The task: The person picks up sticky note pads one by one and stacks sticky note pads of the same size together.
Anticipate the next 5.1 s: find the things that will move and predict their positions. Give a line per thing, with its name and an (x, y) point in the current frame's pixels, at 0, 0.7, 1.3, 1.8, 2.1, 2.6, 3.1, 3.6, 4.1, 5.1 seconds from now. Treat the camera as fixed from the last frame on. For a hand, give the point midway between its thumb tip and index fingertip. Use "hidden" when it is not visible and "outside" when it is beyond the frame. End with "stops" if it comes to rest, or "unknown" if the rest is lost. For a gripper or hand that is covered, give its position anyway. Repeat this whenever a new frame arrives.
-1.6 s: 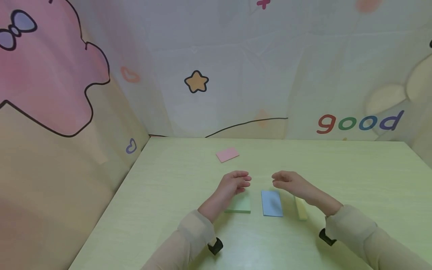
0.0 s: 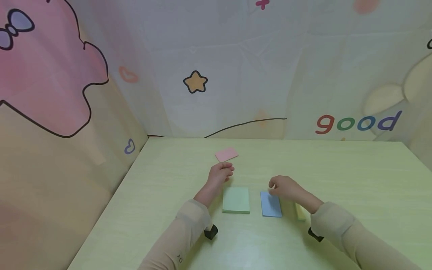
left hand: (232, 165) (228, 164) (223, 163) (223, 164) (225, 168) stops

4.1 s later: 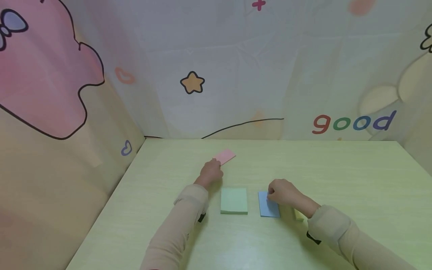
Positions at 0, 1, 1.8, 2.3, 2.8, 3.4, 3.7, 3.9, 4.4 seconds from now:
pink sticky note pad: (224, 157) (225, 160) (226, 162) (230, 165) (234, 168) (241, 171) (243, 173) stops
left hand: (221, 169) (223, 171) (221, 170) (224, 174) (226, 175) (233, 178) (234, 179) (235, 180) (239, 169)

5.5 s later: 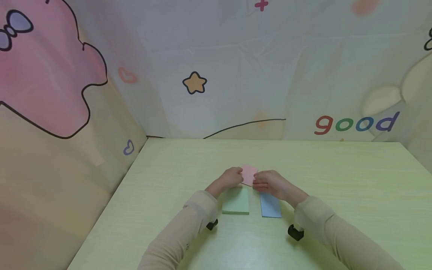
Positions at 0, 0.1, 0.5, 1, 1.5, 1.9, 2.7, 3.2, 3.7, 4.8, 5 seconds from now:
pink sticky note pad: (249, 175) (250, 175) (252, 177) (253, 178) (252, 179) (252, 179) (255, 180) (256, 180) stops
left hand: (242, 171) (243, 172) (245, 173) (248, 175) (244, 166) (242, 165) (248, 168) (252, 169) stops
right hand: (254, 173) (255, 173) (258, 173) (260, 173) (262, 166) (263, 163) (264, 165) (266, 167) (263, 166) (264, 169) (265, 169)

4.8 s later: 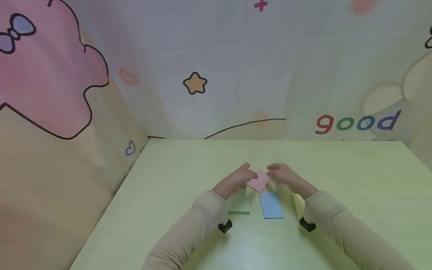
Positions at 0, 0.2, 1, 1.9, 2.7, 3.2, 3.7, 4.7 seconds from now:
right hand: (265, 168) (265, 169) (268, 171) (270, 174) (264, 169) (269, 178) stops

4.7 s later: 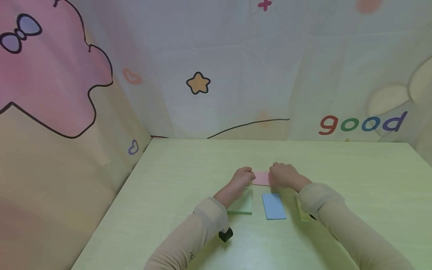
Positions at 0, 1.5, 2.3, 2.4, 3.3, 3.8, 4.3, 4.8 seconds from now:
pink sticky note pad: (264, 178) (273, 185) (277, 193) (277, 194) (278, 199) (276, 201) (274, 204) (274, 204)
left hand: (252, 170) (256, 182) (260, 186) stops
right hand: (272, 179) (276, 182) (280, 189) (280, 189) (280, 191) (278, 191) (274, 191) (272, 192)

